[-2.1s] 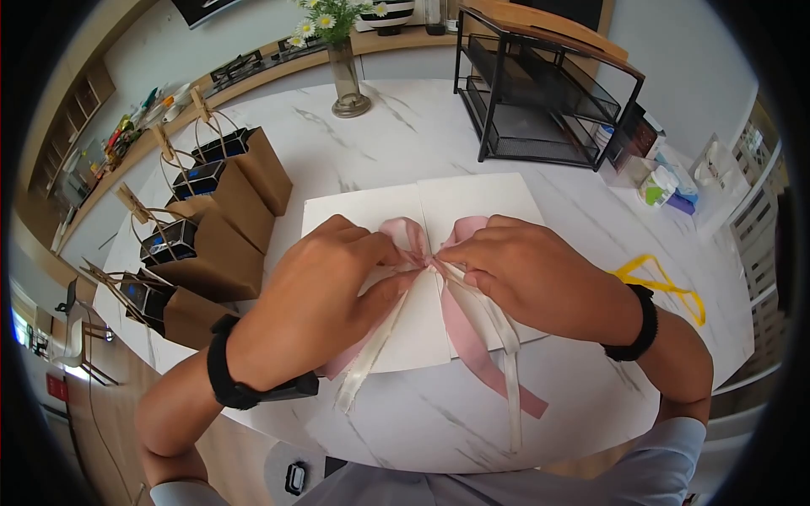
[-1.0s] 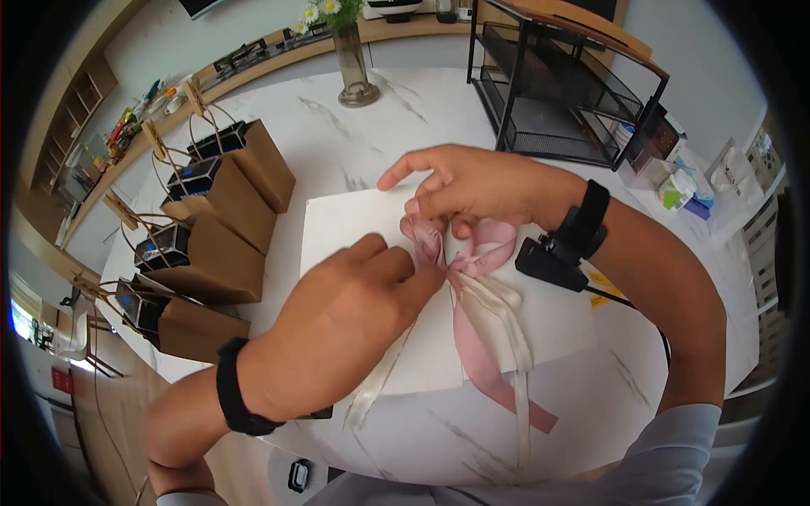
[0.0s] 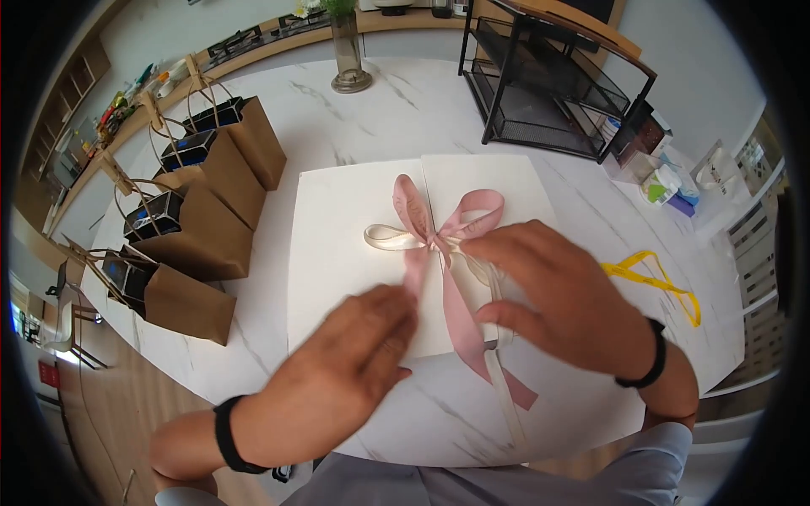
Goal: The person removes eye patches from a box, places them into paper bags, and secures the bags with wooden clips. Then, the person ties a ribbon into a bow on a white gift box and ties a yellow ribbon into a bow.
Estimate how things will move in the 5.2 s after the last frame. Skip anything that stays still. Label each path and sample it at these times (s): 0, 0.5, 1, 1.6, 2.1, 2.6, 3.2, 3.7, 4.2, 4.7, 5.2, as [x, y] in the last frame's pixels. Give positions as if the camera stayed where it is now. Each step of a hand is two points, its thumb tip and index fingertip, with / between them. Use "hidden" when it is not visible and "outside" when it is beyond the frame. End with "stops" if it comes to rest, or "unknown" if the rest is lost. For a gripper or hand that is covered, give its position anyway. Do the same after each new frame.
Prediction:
left hand: [388, 376]/[410, 324] [391, 266]/[408, 235] [398, 284]/[431, 238] [392, 274]/[438, 236] [410, 284]/[443, 249] [388, 317]/[425, 274] [374, 271]/[399, 247] [396, 222]/[391, 215] [374, 249]/[384, 230] [388, 249]/[395, 234] [400, 243]/[397, 224]
right hand: [485, 319]/[480, 252] [511, 242]/[502, 222] [471, 299]/[464, 230] [526, 238]/[495, 217] [455, 343]/[444, 274] [474, 350]/[472, 281] [535, 273]/[526, 246] [501, 252]/[509, 241] [507, 336]/[493, 329] [503, 369]/[506, 344] [516, 311]/[500, 300]

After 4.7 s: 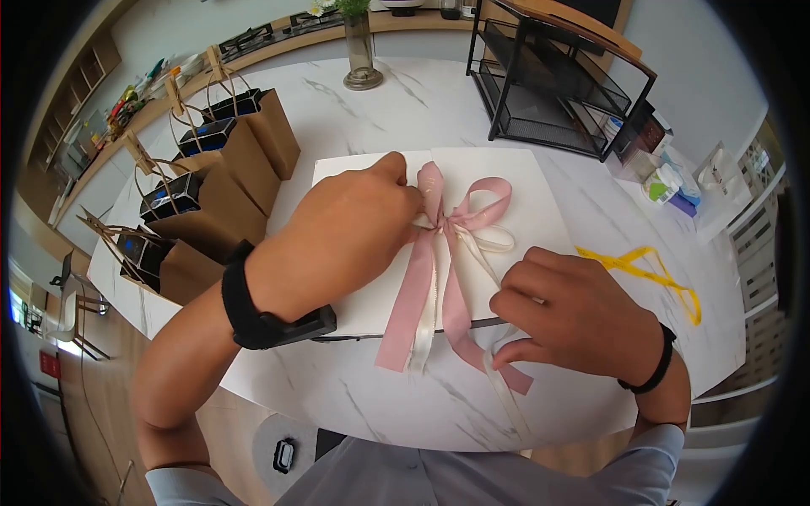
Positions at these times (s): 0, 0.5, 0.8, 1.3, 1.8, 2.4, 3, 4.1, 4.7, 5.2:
left hand: [399, 230]/[406, 216] [411, 223]/[409, 207] [408, 225]/[407, 217] [392, 238]/[401, 221] [396, 225]/[401, 217] [405, 205]/[403, 203] [410, 218]/[408, 212] [405, 312]/[422, 306] [398, 336]/[415, 332] [378, 182]/[428, 142]
right hand: [507, 344]/[510, 318] [519, 288]/[504, 276] [522, 288]/[501, 276] [509, 298]/[498, 275] [504, 290]/[493, 271] [505, 293]/[499, 273] [498, 219]/[510, 214] [515, 246]/[508, 234] [522, 200]/[515, 177] [463, 179]/[448, 158]

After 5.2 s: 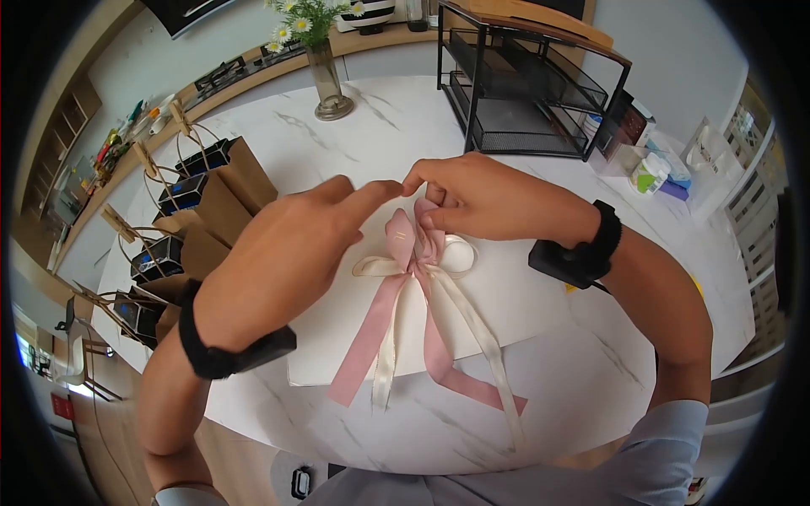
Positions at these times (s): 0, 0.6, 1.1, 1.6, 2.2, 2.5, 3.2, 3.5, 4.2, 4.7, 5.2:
left hand: [341, 235]/[385, 188] [373, 228]/[399, 210] [355, 279]/[362, 252] [354, 307]/[370, 291] [369, 279]/[382, 269] [371, 271]/[375, 262] [363, 289]/[388, 265] [377, 315]/[383, 294] [363, 312]/[376, 290] [370, 344]/[391, 320] [352, 243]/[375, 214]
right hand: [429, 216]/[413, 195] [428, 208]/[421, 203] [482, 256]/[464, 244] [482, 286]/[470, 285] [478, 281]/[460, 275] [481, 275]/[463, 271] [479, 286]/[465, 281] [483, 287]/[464, 288] [483, 287]/[461, 280] [480, 303]/[455, 299] [468, 221]/[441, 206]

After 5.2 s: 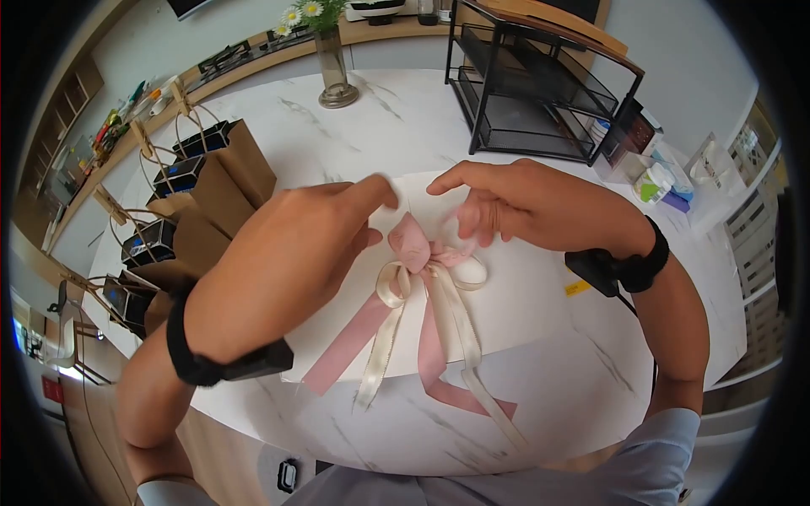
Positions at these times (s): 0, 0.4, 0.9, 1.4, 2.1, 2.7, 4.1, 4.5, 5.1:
pink and cream ribbon bow: [427, 264] [421, 265] [413, 262] [416, 265] [418, 265] [410, 264] [421, 259] stops
left hand: [354, 235]/[381, 206] [381, 226]/[394, 210] [381, 232]/[369, 219] [378, 242]/[374, 233] [374, 241]/[370, 231] [367, 234]/[369, 227] [379, 301]/[416, 265] [372, 317]/[407, 277] [379, 320]/[411, 260]
right hand: [476, 220]/[448, 202] [437, 218]/[418, 202] [436, 221]/[401, 209] [435, 245]/[419, 238] [429, 232]/[430, 227] [421, 247]/[423, 240] [421, 225]/[422, 213] [421, 189]/[430, 173] [451, 209]/[433, 204]

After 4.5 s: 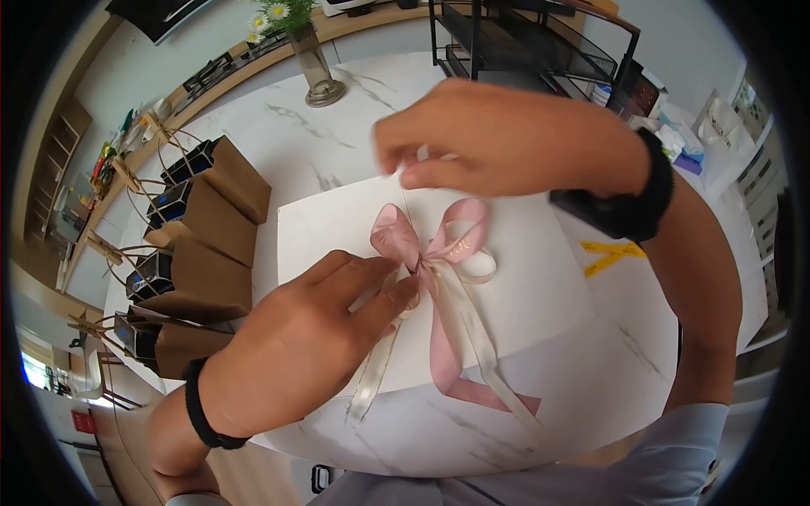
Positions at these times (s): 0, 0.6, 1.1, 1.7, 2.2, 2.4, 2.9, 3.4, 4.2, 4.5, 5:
pink and cream ribbon bow: [421, 264] [423, 263] [424, 263] [425, 264] [426, 268] [432, 268] [438, 257] [432, 253] [430, 258] stops
left hand: [374, 331]/[405, 286] [382, 333]/[409, 266] [388, 319]/[398, 256] [389, 280]/[396, 249] [388, 307]/[424, 281] [391, 312]/[423, 281] [404, 296]/[436, 266] [410, 290]/[433, 254] [393, 294]/[424, 252] [393, 295]/[423, 249] [391, 298]/[430, 250]
right hand: [409, 188]/[418, 167] [447, 204]/[429, 198] [427, 197]/[426, 189] [426, 190]/[433, 185] [482, 357]/[456, 311] [468, 375]/[447, 314] [473, 235]/[465, 222] [462, 235]/[448, 224] [382, 208]/[394, 198] [415, 207]/[383, 210] [428, 217]/[409, 218]

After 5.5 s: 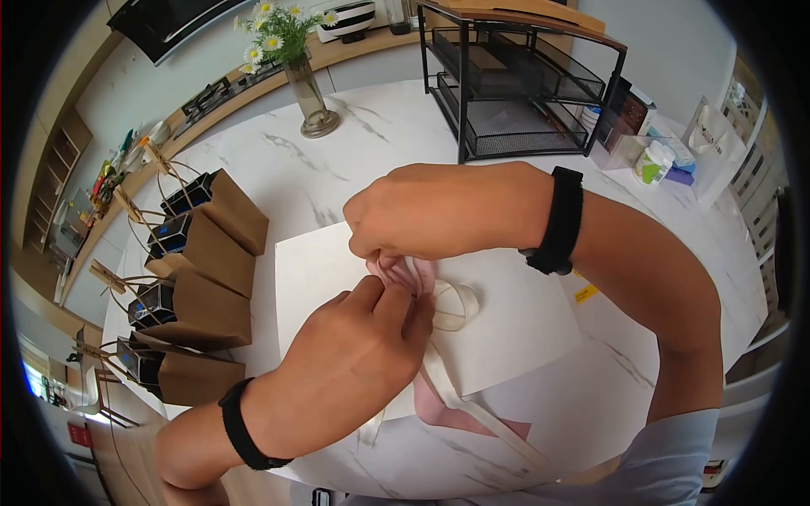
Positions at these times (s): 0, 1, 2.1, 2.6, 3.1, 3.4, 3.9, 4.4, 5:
white gift box: [424, 314] [424, 314] [424, 314] [424, 314] [424, 314] [412, 311] [367, 167] [368, 156] [357, 169]
pink and cream ribbon bow: [419, 293] [419, 299] [412, 303] [404, 314] [399, 320] [411, 306] [368, 185] [374, 185] [364, 197]
left hand: [384, 337]/[417, 297] [387, 344]/[423, 301] [380, 350]/[388, 319] [366, 352]/[390, 316] [303, 399]/[298, 345] [301, 374]/[298, 346] [277, 238]/[257, 193] [297, 225]/[271, 194] [295, 220]/[280, 197]
right hand: [401, 254]/[399, 249] [417, 237]/[396, 240] [476, 300]/[476, 284] [456, 392]/[435, 370] [577, 336]/[585, 296] [535, 304]/[521, 278] [480, 183]/[482, 141] [469, 170]/[473, 142] [398, 162]/[402, 148]

